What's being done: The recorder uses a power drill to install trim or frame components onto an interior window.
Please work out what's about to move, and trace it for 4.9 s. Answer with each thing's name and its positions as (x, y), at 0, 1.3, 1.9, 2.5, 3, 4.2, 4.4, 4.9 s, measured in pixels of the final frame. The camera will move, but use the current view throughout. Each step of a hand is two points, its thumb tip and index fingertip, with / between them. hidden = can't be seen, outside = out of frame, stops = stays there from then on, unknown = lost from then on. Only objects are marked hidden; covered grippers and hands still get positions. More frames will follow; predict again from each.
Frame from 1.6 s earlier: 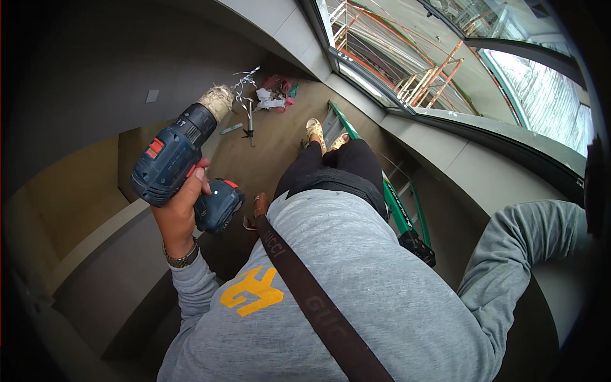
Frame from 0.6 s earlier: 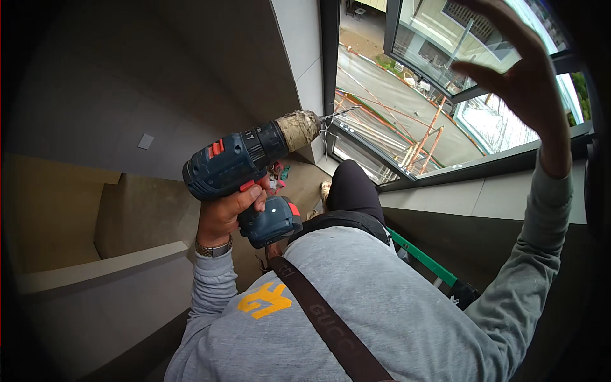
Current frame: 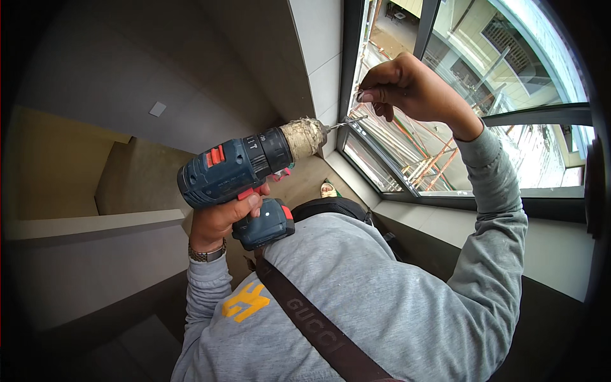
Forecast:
blue cordless drill: (234, 167) (207, 204) (215, 158) (221, 168) (236, 166) (249, 151) stops
twist drill bit: (346, 123) (214, 150) (230, 137) hidden hidden hidden hidden hidden
double-ended screwdriver bit: hidden hidden hidden hidden hidden (285, 139) (277, 141) (270, 136)
left hand: (254, 198)/(260, 171) (218, 213)/(222, 201) (216, 170)/(221, 164) (224, 173)/(221, 169) (238, 170)/(231, 166) (250, 157)/(254, 154) stops
right hand: (366, 98)/(367, 100) (196, 189)/(196, 185) (216, 144)/(216, 142) (271, 158)/(273, 163) (275, 155)/(278, 154) (288, 138)/(283, 138) (281, 139)/(275, 140) (274, 133)/(268, 135)

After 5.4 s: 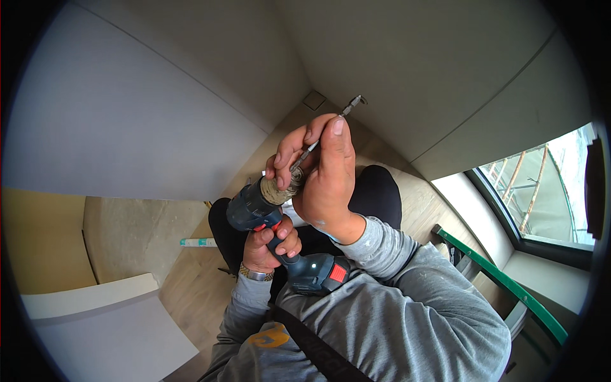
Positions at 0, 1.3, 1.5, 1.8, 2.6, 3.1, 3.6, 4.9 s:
blue cordless drill: (256, 205) (248, 203) (250, 203) (250, 205) (247, 211) (247, 216) (254, 246) (186, 188)
double-ended screwdriver bit: (329, 132) (357, 166) (365, 162) (351, 153) (300, 154) (305, 161) (205, 180) (223, 154)
left hand: (265, 232)/(277, 220) (256, 232)/(274, 208) (257, 233)/(273, 213) (258, 234)/(277, 212) (247, 236)/(272, 205) (246, 238)/(276, 236) (227, 255)/(241, 259) (198, 205)/(191, 193)
right hand: (344, 119)/(312, 135) (342, 171)/(329, 167) (350, 166)/(334, 164) (332, 158)/(317, 162) (316, 154)/(285, 167) (305, 157)/(272, 159) (196, 216)/(191, 184) (316, 174)/(317, 157)

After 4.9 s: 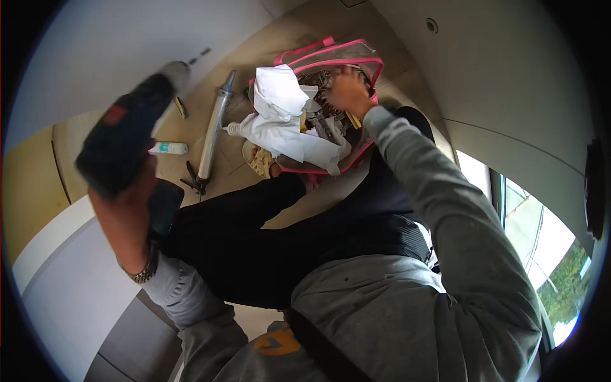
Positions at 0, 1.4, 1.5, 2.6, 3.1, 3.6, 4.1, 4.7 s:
blue cordless drill: (129, 129) (112, 142) (116, 137) (127, 132) (148, 108) (145, 116) (147, 118) (158, 119)
double-ended screwdriver bit: (198, 57) (191, 50) (194, 50) (211, 45) (236, 36) (231, 42) (234, 44) (242, 46)
left hand: (149, 157)/(138, 134) (134, 167)/(124, 147) (138, 164)/(128, 143) (154, 157)/(140, 134) (169, 139)/(152, 109) (169, 146)/(150, 115) (172, 144)/(152, 118) (177, 148)/(159, 119)
right hand: (330, 90)/(337, 68) (335, 97)/(343, 88) (337, 102)/(345, 95) (313, 88)/(323, 72) (318, 99)/(321, 83) (338, 112)/(351, 95) (339, 116)/(345, 97) (319, 99)/(338, 96)

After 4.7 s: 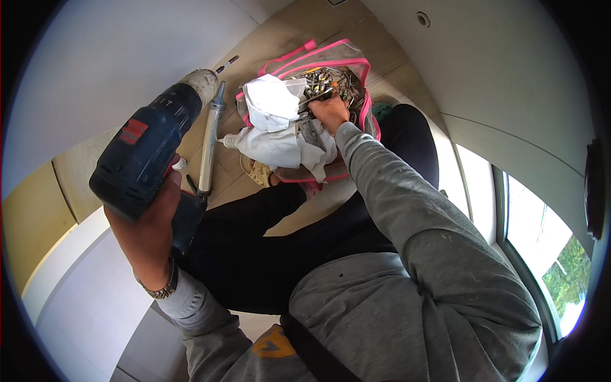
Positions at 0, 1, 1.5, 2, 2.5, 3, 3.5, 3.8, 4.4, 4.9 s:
blue cordless drill: (150, 148) (160, 131) (162, 135) (156, 157) (155, 156) (151, 156) (151, 156) (154, 156) stops
double-ended screwdriver bit: (227, 64) (241, 63) (237, 68) (233, 80) (234, 75) (230, 77) (233, 75) (236, 76) (231, 79) (233, 80)
orange mini hacksaw: (341, 90) (341, 90) (352, 104) (349, 113) stops
left hand: (172, 176)/(152, 147) (183, 163)/(165, 136) (184, 169)/(165, 143) (182, 186)/(158, 163) (182, 185)/(155, 159) (175, 188)/(153, 154) (176, 189)/(153, 155) (175, 191)/(155, 156) (174, 193)/(157, 163) (175, 193)/(160, 165)
right hand: (314, 104)/(333, 99) (315, 123)/(331, 107) (354, 134)/(350, 114) (353, 127)/(347, 98) (351, 130)/(350, 102) (360, 147)/(349, 119) (357, 144)/(350, 118) (352, 133)/(351, 120) (348, 99)/(346, 98) (347, 98)/(347, 94)

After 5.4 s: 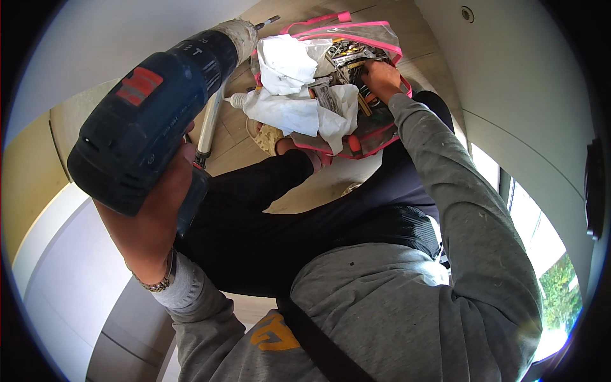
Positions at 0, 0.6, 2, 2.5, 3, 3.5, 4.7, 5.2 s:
blue cordless drill: (153, 110) (158, 110) (162, 100) (173, 93) (175, 102) (157, 114) (140, 129) (128, 135)
double-ended screwdriver bit: (267, 22) (273, 21) (289, 16) (298, 15) (294, 27) (280, 25) (237, 36) (215, 36)
orange mini hacksaw: (396, 86) (396, 86) (396, 86) (396, 86) (380, 89) (362, 88) (337, 80) (317, 93)
left hand: (176, 152)/(161, 111) (192, 149)/(163, 114) (190, 140)/(164, 99) (198, 141)/(169, 97) (196, 153)/(171, 108) (182, 158)/(165, 122) (166, 161)/(148, 128) (163, 171)/(136, 142)
right hand: (366, 76)/(368, 70) (367, 74)/(367, 70) (450, 92)/(438, 71) (367, 76)/(370, 76) (380, 108)/(378, 91) (381, 95)/(360, 78) (353, 83)/(369, 66) (313, 99)/(326, 51)

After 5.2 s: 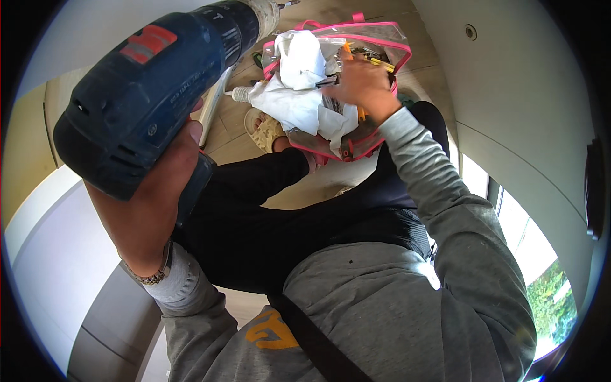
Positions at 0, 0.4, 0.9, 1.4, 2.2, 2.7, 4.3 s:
blue cordless drill: (158, 81) (175, 72) (154, 77) (140, 102) (140, 96) (137, 96) (141, 92)
large white rag: (298, 69) (299, 105) outside outside stops
white cloth piece: hidden hidden (273, 102) (292, 56) hidden hidden hidden
small white cloth piece: (338, 122) (338, 122) (338, 122) (338, 122) (372, 19) hidden hidden
left hand: (191, 130)/(163, 92) (194, 125)/(179, 80) (187, 120)/(171, 87) (191, 108)/(176, 61) (190, 92)/(180, 63) (206, 80)/(167, 39) (199, 81)/(182, 38)
right hand: (322, 99)/(337, 56) (308, 119)/(296, 97) (329, 17)/outside (344, 3)/outside (409, 9)/(405, 19) (328, 58)/(341, 56) (322, 77)/(321, 64)

